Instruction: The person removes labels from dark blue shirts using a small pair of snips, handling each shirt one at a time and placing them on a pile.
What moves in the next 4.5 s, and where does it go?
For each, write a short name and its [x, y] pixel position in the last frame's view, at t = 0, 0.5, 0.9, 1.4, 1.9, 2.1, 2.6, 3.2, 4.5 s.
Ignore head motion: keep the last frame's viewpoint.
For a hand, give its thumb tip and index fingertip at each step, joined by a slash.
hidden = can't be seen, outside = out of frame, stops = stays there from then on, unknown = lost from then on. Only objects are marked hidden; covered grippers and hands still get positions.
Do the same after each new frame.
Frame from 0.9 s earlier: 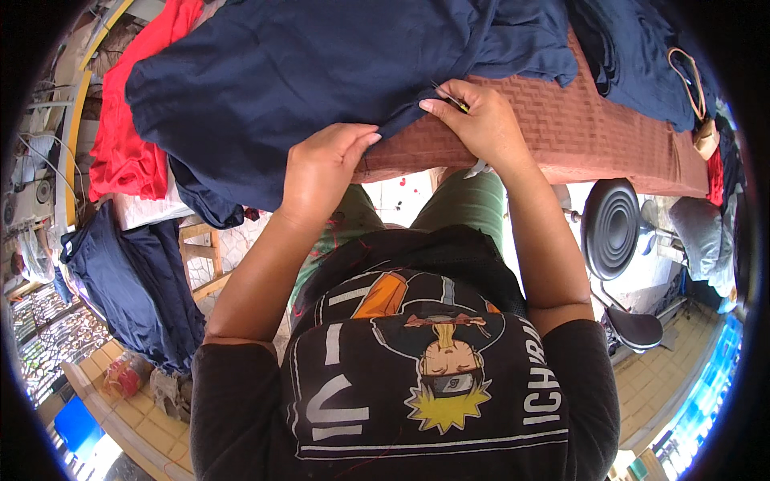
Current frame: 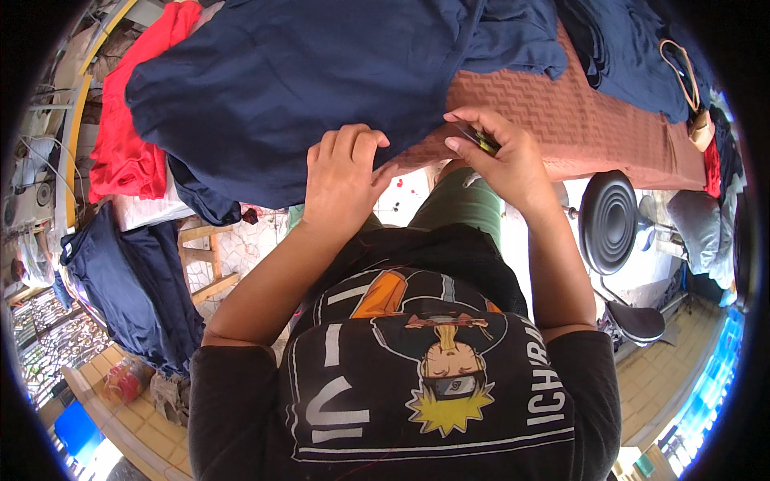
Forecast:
small yellow-green thread snips: [479, 139] [428, 164] [427, 174] [462, 159] [437, 180] [401, 147] [462, 163] [414, 161] [553, 83]
bunch of small grey labels: [470, 179] [467, 185] [465, 189] [461, 195] hidden hidden hidden hidden [571, 142]
left hand: [386, 164]/[382, 150] [385, 182]/[381, 176] [372, 175]/[373, 147] [387, 133]/[391, 108] [372, 116]/[375, 105] [367, 104]/[376, 96] [384, 146]/[394, 130] [345, 113]/[362, 130] [349, 169]/[355, 160]
right hand: [452, 144]/[454, 117] [423, 180]/[425, 165] [403, 190]/[407, 175] [433, 167]/[432, 153] [426, 193]/[421, 175] [375, 157]/[383, 136] [423, 180]/[423, 180] [407, 180]/[411, 165] [552, 96]/[556, 72]

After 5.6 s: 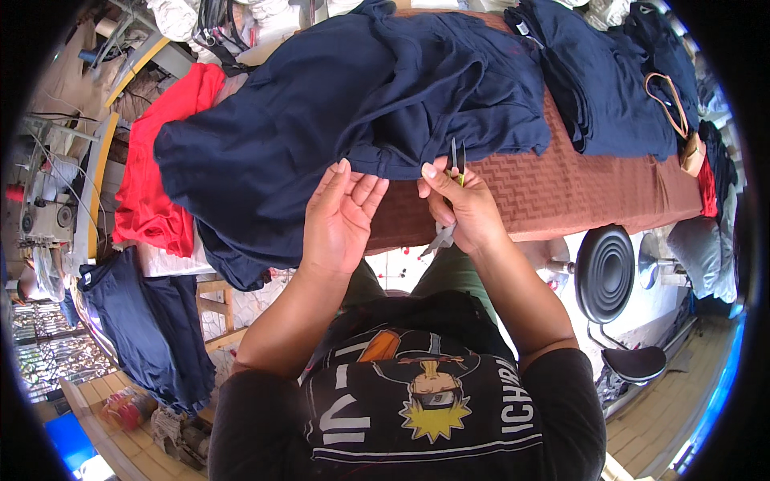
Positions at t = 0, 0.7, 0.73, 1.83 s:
small yellow-green thread snips: [457, 167] [451, 187] [451, 186] [413, 191]
dark blue shirt: [315, 130] [305, 146] stops
bunch of small grey labels: [440, 239] [475, 213] [476, 212] hidden
left hand: [338, 161]/[349, 162] [355, 174]/[366, 174] [356, 175]/[366, 175] [351, 175]/[360, 180]
right hand: [428, 165]/[429, 169] [435, 197]/[441, 165] [434, 198]/[440, 167] [422, 203]/[422, 182]

